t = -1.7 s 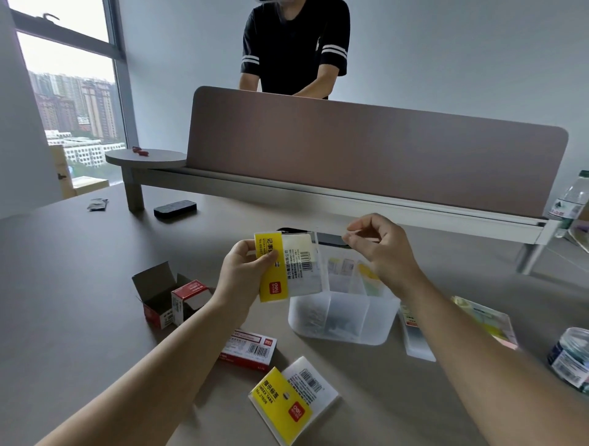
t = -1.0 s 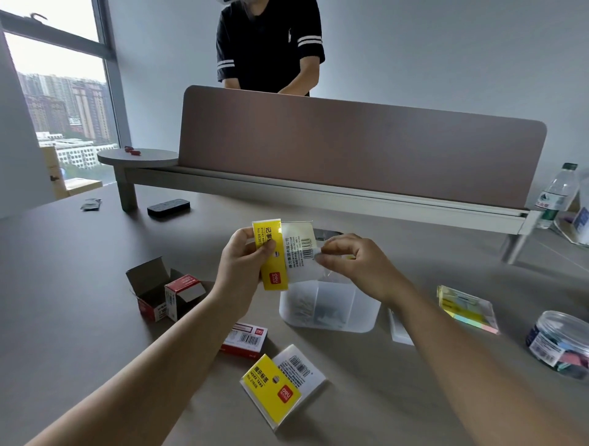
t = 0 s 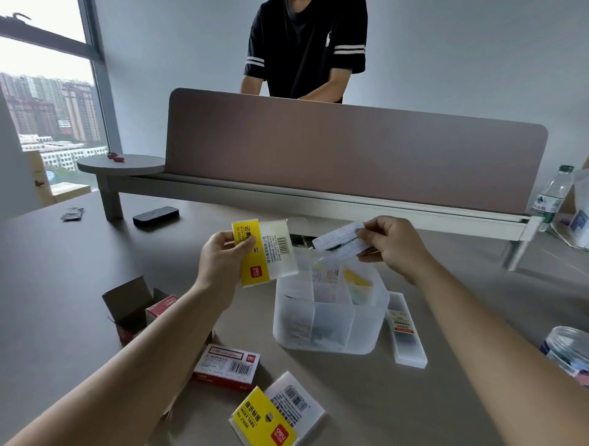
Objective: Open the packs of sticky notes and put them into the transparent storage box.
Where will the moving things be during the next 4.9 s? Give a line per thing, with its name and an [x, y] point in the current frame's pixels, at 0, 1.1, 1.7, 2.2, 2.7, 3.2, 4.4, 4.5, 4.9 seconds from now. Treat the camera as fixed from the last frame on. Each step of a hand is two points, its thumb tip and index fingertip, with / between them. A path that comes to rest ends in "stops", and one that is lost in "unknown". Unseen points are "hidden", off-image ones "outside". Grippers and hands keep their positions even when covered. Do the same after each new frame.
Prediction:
sticky note packet with yellow header: [265, 251] [261, 252] [259, 259] [234, 355] [220, 373] [223, 342] [214, 375] stops
sticky note packet with yellow header: [475, 324] [475, 324] [475, 324] [475, 324] [475, 324] [475, 324] [450, 441] [424, 421] [355, 419]
yellow and white index tabs packet: [277, 414] [277, 414] [277, 414] [277, 414] [275, 381] [258, 370] [256, 387] stops
green-edged sticky note strips: [341, 243] [335, 258] [327, 279] stops
left hand: [250, 234]/[249, 233] [244, 238]/[244, 238] [242, 244]/[243, 243] [226, 319]/[216, 297] [266, 404]/[256, 356] [265, 382]/[240, 313] outside/[365, 379] outside/[363, 366] [343, 386]/[342, 400]
right hand: [357, 229]/[353, 233] [342, 236]/[336, 240] [325, 263]/[321, 254] [312, 349]/[313, 326] [286, 412]/[274, 375] [430, 360]/[428, 342] outside/[450, 438] [449, 427]/[437, 436] [383, 383]/[386, 396]

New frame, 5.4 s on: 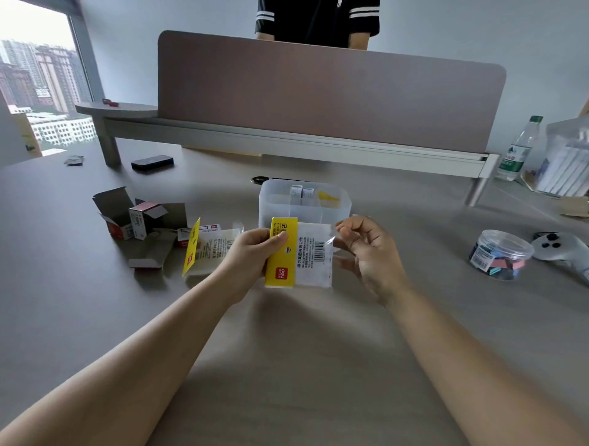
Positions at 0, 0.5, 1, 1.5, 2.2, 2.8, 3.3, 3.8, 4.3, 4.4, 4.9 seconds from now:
sticky note packet with yellow header: [299, 253] [301, 255] [295, 249] [285, 247] [297, 243] [281, 189] [265, 171] [252, 172] [256, 176] [257, 175] [273, 171]
yellow-edged sticky note strips: hidden hidden hidden hidden hidden hidden [302, 140] [303, 161] [297, 180] [297, 183] [295, 163]
left hand: [287, 231]/[295, 236] [288, 230]/[286, 242] [278, 223]/[283, 236] [271, 221]/[280, 227] [279, 223]/[286, 221] [263, 166]/[269, 172] [252, 153]/[256, 158] [238, 156]/[243, 161] [242, 160]/[246, 164] [244, 158]/[248, 162] [260, 154]/[264, 157]
right hand: [335, 226]/[336, 233] [322, 243]/[338, 237] [327, 245]/[344, 233] [331, 244]/[341, 239] [314, 223]/[315, 228] [299, 168]/[304, 169] [320, 149]/[321, 150] [320, 160]/[317, 160] [298, 181]/[300, 181] [298, 183]/[299, 179] [302, 152]/[301, 148]

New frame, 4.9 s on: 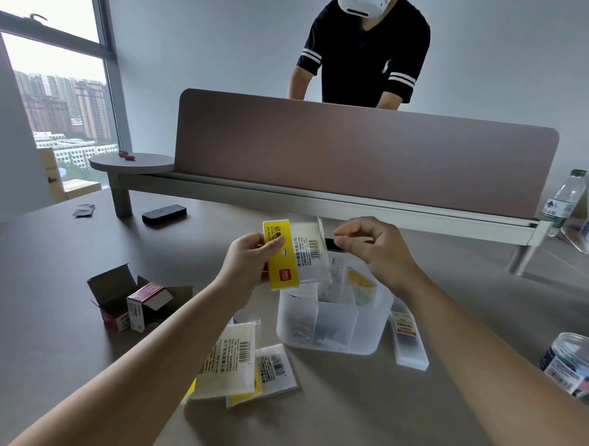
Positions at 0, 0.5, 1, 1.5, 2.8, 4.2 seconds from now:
sticky note packet with yellow header: [296, 253] [299, 254] [294, 250] [278, 245] [268, 247] [256, 255]
green and pink sticky note strips: hidden hidden hidden [321, 249] [335, 259] [329, 262]
left hand: [282, 234]/[287, 238] [288, 234]/[291, 240] [279, 233]/[285, 236] [264, 228]/[269, 235] [251, 234]/[258, 237] [242, 240]/[247, 242]
right hand: [333, 235]/[333, 234] [318, 252]/[326, 241] [317, 250]/[312, 250] [336, 238]/[333, 243] [337, 236]/[334, 237] [316, 277]/[319, 272]

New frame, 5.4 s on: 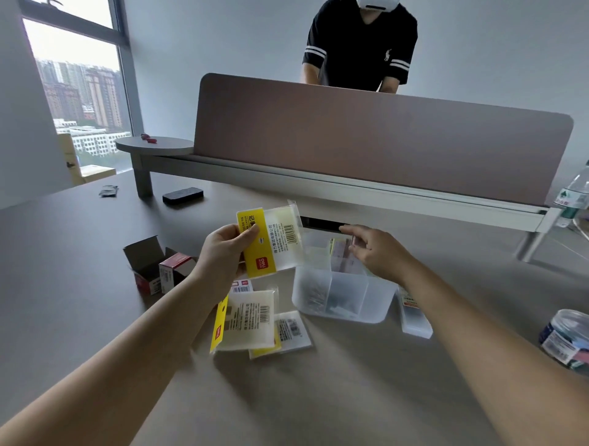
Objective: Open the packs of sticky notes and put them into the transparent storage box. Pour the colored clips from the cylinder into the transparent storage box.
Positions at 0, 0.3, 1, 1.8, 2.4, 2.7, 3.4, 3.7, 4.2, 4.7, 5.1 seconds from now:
sticky note packet with yellow header: [271, 240] [258, 252] [213, 308] [216, 319] [189, 346] stops
clear round clip jar with blue label: [566, 339] [566, 339] [566, 339] [566, 339] [565, 336] [525, 345] [383, 336] [348, 324] [336, 326] stops
clear round jar lid: [572, 325] [572, 325] [572, 325] [572, 325] [576, 324] [536, 333] [405, 334] [368, 320] [356, 323] [356, 328] [354, 327]
colored binder clips: hidden hidden hidden outside outside [575, 389] [422, 387] [377, 369] [355, 375] [348, 367] [346, 367]
left hand: [255, 224]/[261, 228] [242, 236]/[248, 241] [205, 303]/[194, 283] [251, 368]/[225, 277] [443, 422]/[410, 344] [431, 410]/[410, 342] [417, 381]/[390, 337] [366, 378]/[350, 319] [352, 372]/[344, 321] [340, 362]/[329, 320] [340, 377]/[339, 315]
right hand: [348, 242]/[336, 222] [360, 236]/[353, 211] [271, 371]/[272, 327] [397, 358]/[397, 335] [561, 355]/outside [533, 369]/[559, 344] [400, 324]/[403, 299] [366, 315]/[369, 282] [345, 329]/[345, 284] [342, 322]/[345, 287] [352, 352]/[340, 293]

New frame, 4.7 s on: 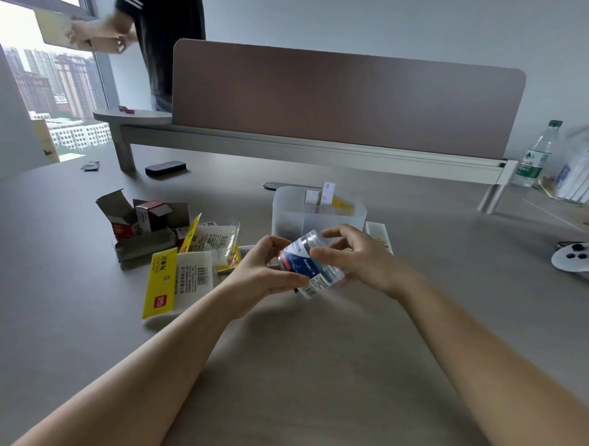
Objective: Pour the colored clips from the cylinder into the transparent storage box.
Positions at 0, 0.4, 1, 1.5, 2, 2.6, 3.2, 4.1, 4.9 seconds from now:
clear round clip jar with blue label: [311, 264] [307, 261] [302, 264] [314, 249] [332, 186] [335, 174] [340, 184] stops
clear round jar lid: [324, 255] [321, 250] [367, 285] [365, 296] stops
colored binder clips: [309, 267] [305, 264] [303, 267] [316, 249] [334, 188] [339, 180] [344, 193] [347, 195] [346, 200]
left hand: [309, 279]/[300, 247] [309, 290]/[308, 242] [301, 284]/[297, 245] [303, 264]/[306, 238] [326, 173]/[334, 175] [332, 170]/[329, 157] [338, 191]/[338, 162] [341, 201]/[345, 162] [340, 204]/[344, 159]
right hand: [309, 244]/[315, 223] [317, 266]/[309, 224] [353, 308]/[353, 265] [349, 237]/[343, 224] [356, 175]/[345, 171] [350, 217]/[354, 191] [351, 220]/[349, 194] [351, 216]/[354, 188] [352, 216]/[360, 192]

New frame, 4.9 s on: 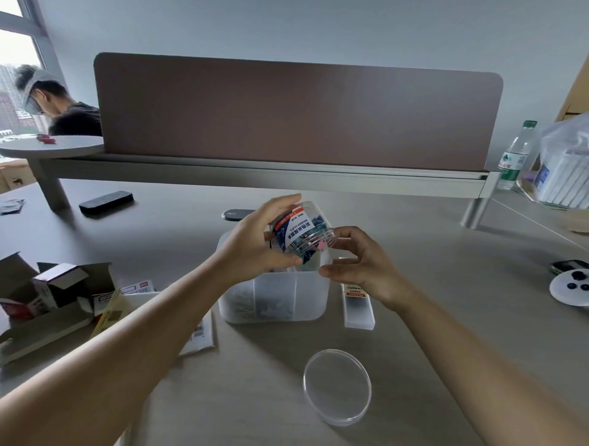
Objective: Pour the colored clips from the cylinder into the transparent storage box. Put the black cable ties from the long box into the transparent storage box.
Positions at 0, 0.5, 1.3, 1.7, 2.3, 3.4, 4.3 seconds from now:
clear round clip jar with blue label: [302, 231] [303, 232] [307, 233] [298, 215] [271, 347] [71, 343] [49, 370]
clear round jar lid: [337, 386] [337, 386] [337, 386] [337, 386] [337, 395] [144, 358] [143, 370]
colored binder clips: [311, 242] [310, 247] [313, 262] [312, 288] stops
left hand: [301, 254]/[300, 198] [305, 256]/[304, 199] [308, 261]/[310, 203] [299, 244]/[291, 188] [253, 324]/[254, 292] [47, 320]/[64, 333] [277, 422]/[265, 352]
right hand: [318, 268]/[324, 236] [318, 268]/[322, 236] [317, 269]/[325, 234] [318, 266]/[323, 229] [316, 408]/[328, 330] [135, 381]/[149, 318] [343, 343]/[352, 304]

